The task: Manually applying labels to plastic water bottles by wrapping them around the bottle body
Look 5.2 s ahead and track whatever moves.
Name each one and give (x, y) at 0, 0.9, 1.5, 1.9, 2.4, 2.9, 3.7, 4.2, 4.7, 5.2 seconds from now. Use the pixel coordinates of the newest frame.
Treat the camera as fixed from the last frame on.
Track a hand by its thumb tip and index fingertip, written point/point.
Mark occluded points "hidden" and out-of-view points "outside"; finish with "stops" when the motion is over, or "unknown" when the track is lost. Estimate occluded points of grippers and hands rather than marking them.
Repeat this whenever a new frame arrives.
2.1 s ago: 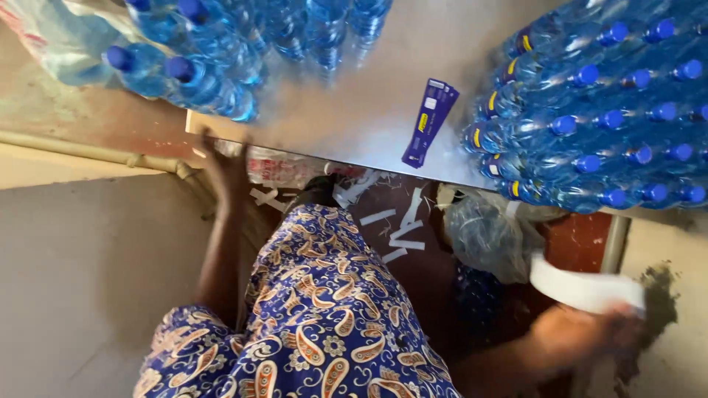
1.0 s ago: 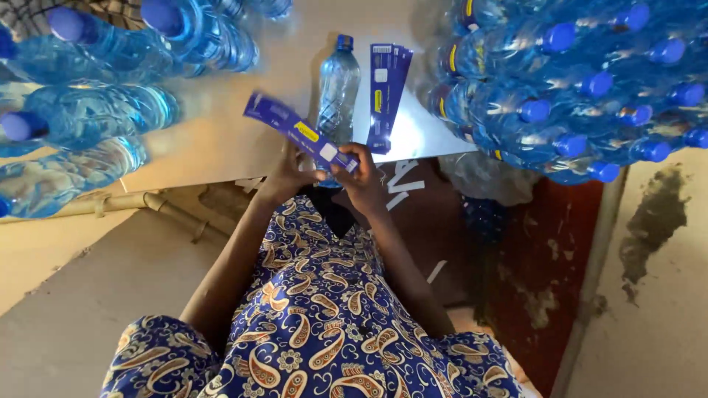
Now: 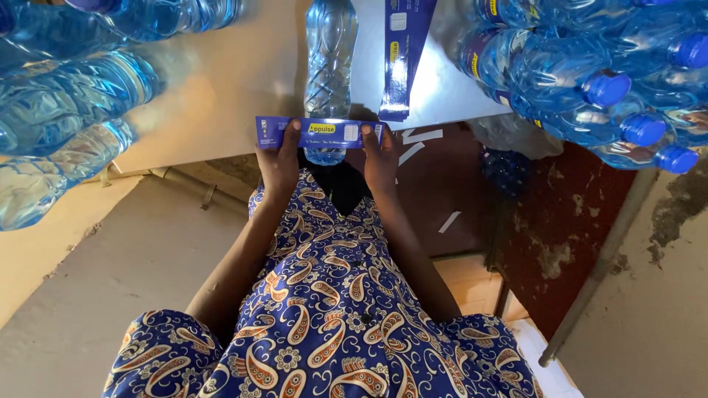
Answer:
clear blue water bottle: (330, 71) (298, 87) (313, 120) (373, 109) outside outside outside stops
purple bottle label: (321, 134) (302, 131) (306, 161) (337, 180) hidden hidden hidden hidden hidden hidden
purple bottle label: hidden hidden hidden hidden hidden (400, 57) (431, 171) (458, 248) (457, 278) (465, 295)
left hand: (309, 122)/(308, 134) (288, 128)/(288, 126) (281, 143)/(294, 148) (355, 211)/(325, 136) outside unknown
right hand: (361, 121)/(357, 134) (331, 117)/(320, 93) (355, 84)/(293, 78) (370, 137)/(380, 89) (446, 104)/(480, 75) (394, 77)/(412, 80) (436, 174)/(432, 152) (465, 236)/(449, 223) (478, 281)/(471, 267) (503, 277)/(492, 277)

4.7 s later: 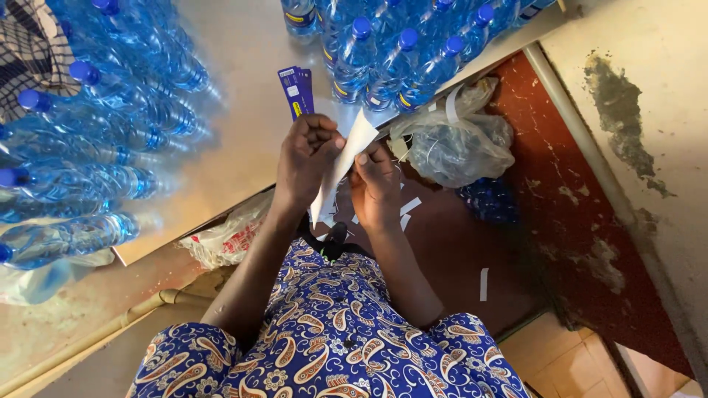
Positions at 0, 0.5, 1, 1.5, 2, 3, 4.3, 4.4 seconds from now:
purple bottle label: (344, 161) (349, 164) (358, 159) (361, 164) (358, 188) (359, 174) (352, 175) (352, 174)
left hand: (339, 138)/(330, 124) (346, 143)/(348, 142) (354, 149)/(358, 155) (347, 152)/(351, 158) (352, 167)/(353, 168) (367, 162)/(364, 167) (341, 167)/(336, 173) (340, 167)/(336, 173)
right hand: (355, 152)/(352, 151) (375, 145)/(373, 154) (378, 147)/(374, 151) (380, 149)/(381, 144) (358, 159)/(358, 154) (375, 159)/(372, 155) (374, 157)/(366, 151) (371, 159)/(363, 161)

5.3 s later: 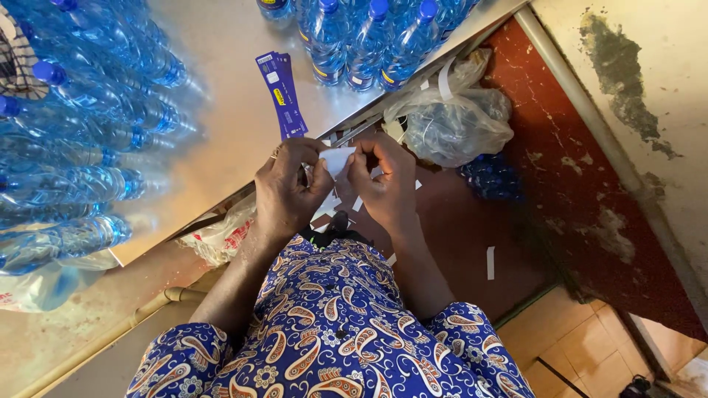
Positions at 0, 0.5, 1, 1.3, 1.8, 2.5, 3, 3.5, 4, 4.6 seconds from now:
purple bottle label: (334, 164) (316, 166) (341, 179) (348, 184) (324, 177) (341, 177) (440, 160) (490, 122) (302, 123) (228, 163)
clear blue water bottle: hidden hidden hidden hidden hidden hidden hidden (137, 112) (190, 93) (227, 122)
left hand: (322, 158)/(317, 170) (307, 161)/(296, 171) (329, 175)/(323, 185) (341, 181)/(335, 193) (311, 175)/(302, 187) (350, 181)/(339, 161) (269, 134)/(271, 143) (189, 139)/(145, 137) (214, 117)/(179, 113) (257, 165)/(247, 158)
right hand: (353, 150)/(349, 150) (397, 156)/(391, 147) (366, 161)/(358, 151) (368, 162)/(360, 164) (415, 163)/(411, 150) (349, 174)/(346, 167) (509, 168)/(513, 161) (500, 179)/(500, 154) (316, 133)/(328, 104) (254, 137)/(256, 128)

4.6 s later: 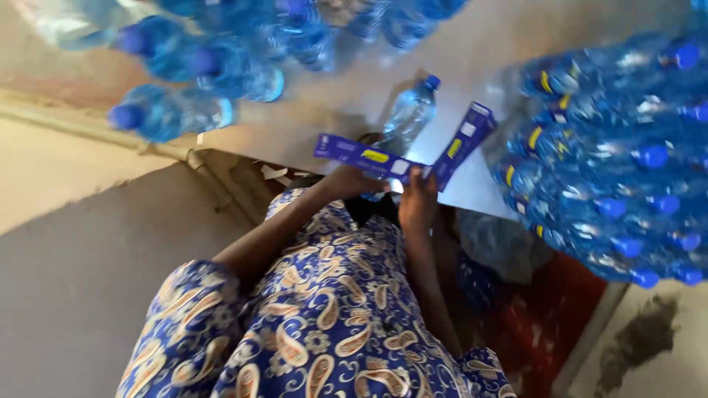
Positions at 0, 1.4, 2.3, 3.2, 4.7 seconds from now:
purple bottle label: (373, 158) (388, 170) (366, 166) hidden hidden
clear blue water bottle: (405, 124) (411, 136) (390, 137) (493, 150) (584, 108)
left hand: (391, 184)/(385, 162) (386, 156)/(379, 160) (359, 154)/(355, 157) (452, 191)/(466, 133) (496, 136)/(502, 125)
right hand: (415, 167)/(423, 159) (413, 175)/(408, 175) (404, 122)/(387, 118) (484, 178)/(524, 141) (470, 183)/(470, 169)

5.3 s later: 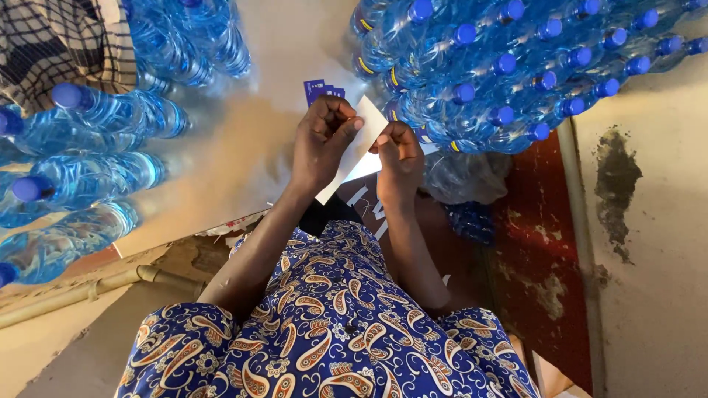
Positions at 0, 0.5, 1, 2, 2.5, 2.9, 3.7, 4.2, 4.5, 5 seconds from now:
purple bottle label: (354, 146) (377, 147) (445, 169) (416, 178) (354, 164) (378, 168) (326, 147) (271, 170) (309, 169) (487, 89)
left hand: (360, 122)/(351, 114) (385, 163)/(380, 136) (335, 124)/(331, 124) (411, 186)/(411, 174) (351, 151)/(351, 145) (363, 170)/(363, 161) (340, 164)/(333, 138) (298, 161)/(296, 148) (290, 149)/(293, 142) (213, 248)/(211, 239)
right hand: (382, 137)/(381, 137) (383, 148)/(381, 153) (484, 193)/(499, 192) (424, 186)/(429, 175) (424, 165)/(425, 164) (401, 171)/(400, 171) (378, 174)/(378, 149) (326, 141)/(322, 143) (334, 145)/(333, 143) (555, 123)/(523, 149)

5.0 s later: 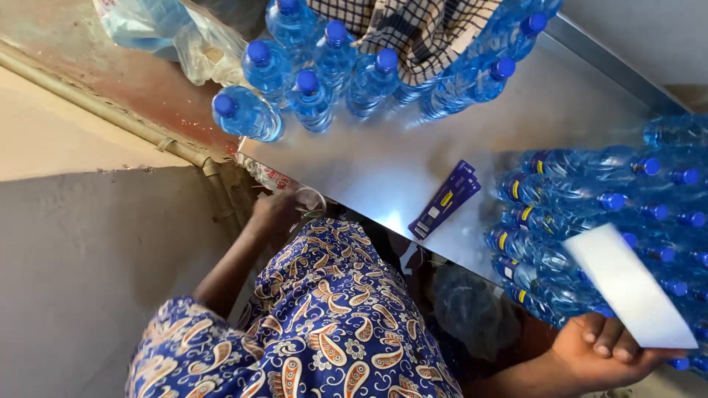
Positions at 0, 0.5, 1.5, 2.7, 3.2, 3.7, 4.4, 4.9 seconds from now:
purple bottle label: (628, 287) (498, 223) (401, 205) (383, 194) (367, 195) (401, 201) hidden hidden
clear blue water bottle: (248, 114) (268, 147) (425, 172) (400, 167) (387, 167) (419, 174) (470, 240) (514, 228)
left hand: (301, 200)/(302, 193) (291, 157)/(259, 130) (400, 196)/(390, 199) (376, 175)/(370, 183) (360, 185)/(356, 194) (392, 175)/(384, 179) (444, 265)/(450, 211) (496, 239)/(519, 209)
right hand: (669, 356)/(624, 352) (539, 276)/(543, 264) (428, 215)/(428, 218) (404, 193)/(402, 191) (387, 210)/(389, 181) (455, 168)/(420, 141) (497, 266)/(501, 244) (489, 252)/(498, 250)

